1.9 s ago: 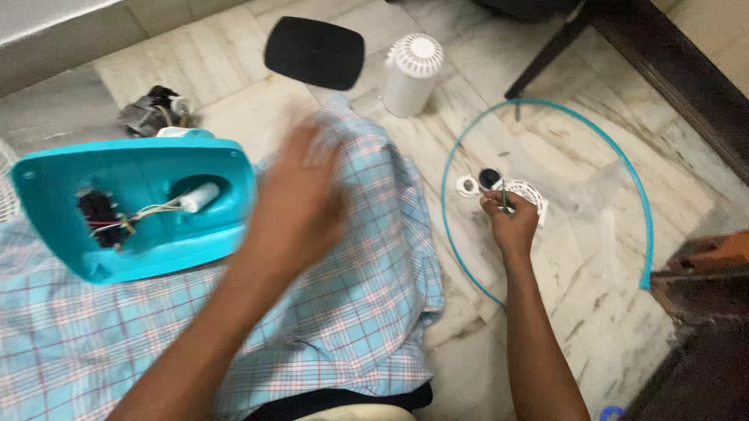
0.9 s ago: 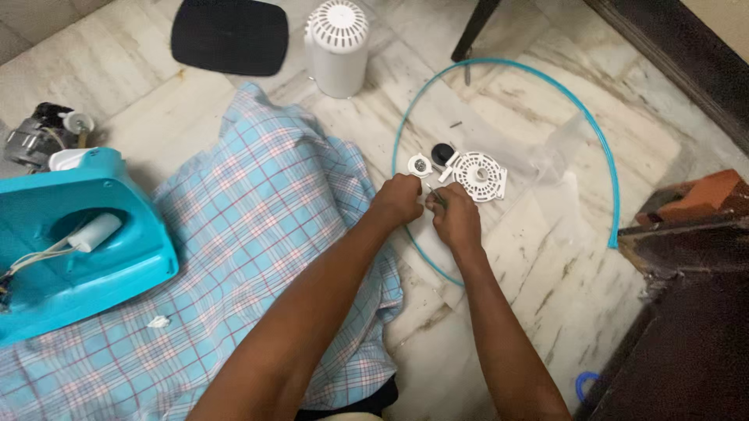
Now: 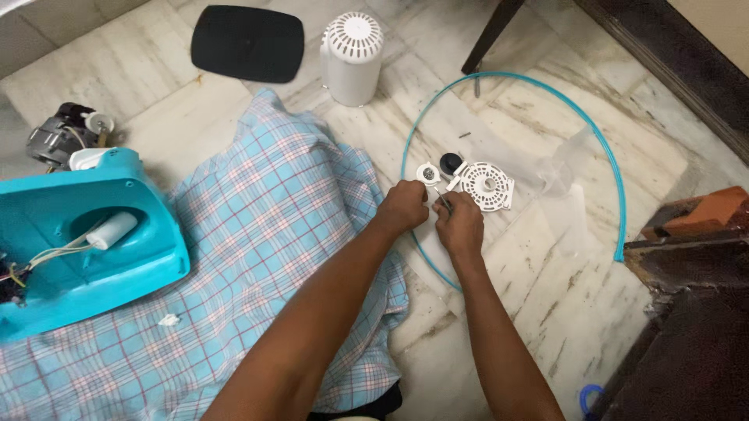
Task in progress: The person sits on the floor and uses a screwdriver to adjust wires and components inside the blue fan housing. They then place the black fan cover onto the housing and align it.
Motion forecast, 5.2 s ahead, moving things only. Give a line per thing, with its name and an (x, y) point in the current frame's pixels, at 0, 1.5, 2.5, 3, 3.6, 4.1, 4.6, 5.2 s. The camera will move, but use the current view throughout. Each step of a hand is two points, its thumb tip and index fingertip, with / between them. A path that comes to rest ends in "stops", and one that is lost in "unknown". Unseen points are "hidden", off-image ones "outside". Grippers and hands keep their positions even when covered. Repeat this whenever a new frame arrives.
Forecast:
blue plastic fan housing: (80, 246) (80, 246) (80, 246) (98, 229) (106, 224) (108, 226) (113, 219) (119, 215)
green-handled screwdriver: (445, 202) (456, 173) (65, 202) (40, 218) (45, 215) (27, 217) (2, 212) outside
left hand: (422, 209)/(422, 200) (424, 171)/(419, 158) outside outside (4, 244)/outside (1, 246)/outside (12, 240)/outside (17, 234)/outside
right hand: (437, 206)/(441, 203) (430, 172)/(429, 158) (24, 240)/(33, 228) outside/(1, 229) outside/(7, 226) outside outside outside/(1, 231)

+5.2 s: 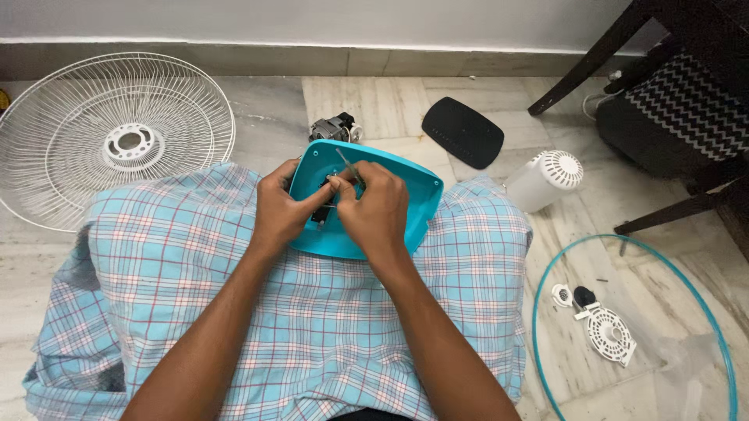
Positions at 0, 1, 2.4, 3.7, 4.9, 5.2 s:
blue plastic fan housing: (359, 200) (387, 186) stops
green-handled screwdriver: (351, 168) (347, 164) (360, 161) (372, 162) stops
left hand: (333, 185)/(319, 167) (356, 181)/(339, 169) (364, 197)/(343, 152) (360, 204)/(347, 161) (347, 204)/(342, 201) (343, 198)/(341, 199)
right hand: (334, 178)/(344, 181) (360, 180)/(366, 174) (354, 162)/(369, 176) (353, 161)/(366, 171) (353, 164)/(360, 170) (351, 162)/(359, 171)

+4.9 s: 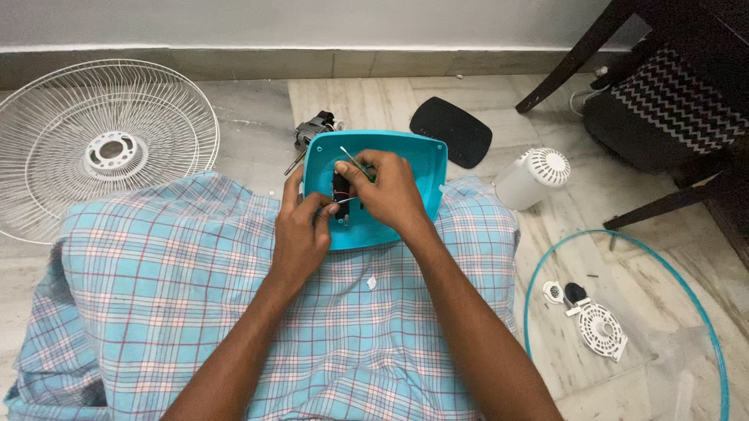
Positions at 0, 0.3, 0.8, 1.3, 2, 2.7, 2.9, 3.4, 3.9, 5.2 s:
green-handled screwdriver: (359, 166) (359, 166) (356, 167) (353, 165) (346, 168) (342, 164) (347, 167) (372, 183) (368, 192) (364, 193)
left hand: (334, 209)/(330, 205) (331, 203)/(328, 204) (326, 206)/(322, 204) (333, 205)/(321, 196) (347, 187)/(331, 145) (347, 187)/(333, 155) (346, 184)/(332, 155) (350, 192)/(329, 154) stops
right hand: (339, 168)/(347, 174) (337, 165)/(346, 175) (335, 165)/(345, 175) (338, 166)/(346, 175) (354, 172)/(356, 173) (345, 171)/(357, 176) (334, 168)/(359, 182) (367, 197)/(370, 169) (362, 197)/(363, 177) (358, 198)/(366, 196)

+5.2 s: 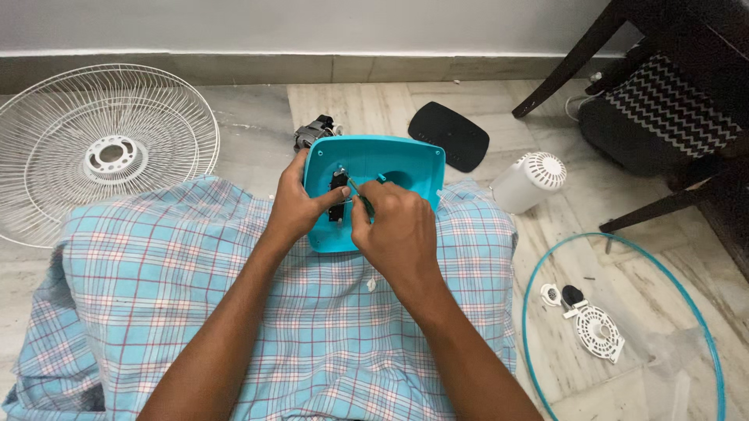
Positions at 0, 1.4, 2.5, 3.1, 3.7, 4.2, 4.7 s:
green-handled screwdriver: (362, 196) (351, 188) (358, 184) (356, 183) (350, 180) hidden hidden
right hand: (356, 201)/(364, 199) (353, 201)/(365, 202) (363, 199)/(371, 201) (361, 203)/(369, 197) (375, 204)/(369, 182) (362, 206)/(364, 206) (350, 198)/(365, 185)

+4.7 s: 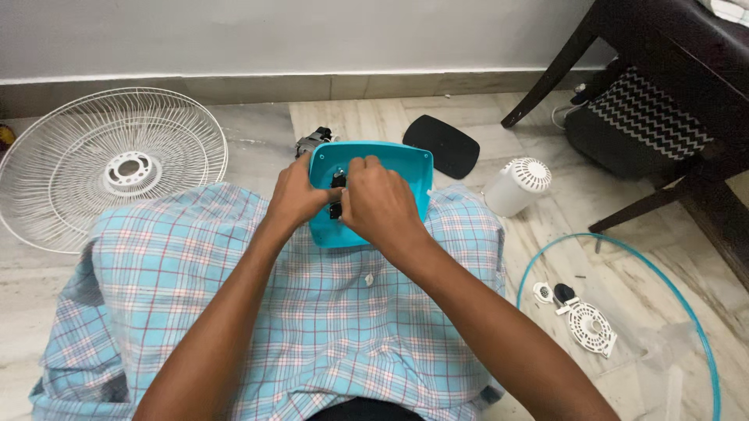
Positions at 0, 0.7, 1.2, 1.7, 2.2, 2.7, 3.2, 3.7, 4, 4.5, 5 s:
right hand: (348, 193)/(361, 181) (342, 193)/(364, 183) (358, 195)/(359, 191) (351, 173)/(366, 194) (350, 193)/(351, 190) (344, 186)/(357, 190) (340, 196)/(364, 191) (347, 185)/(363, 208) (342, 194)/(362, 189) (348, 182)/(365, 197) (345, 186)/(363, 193)

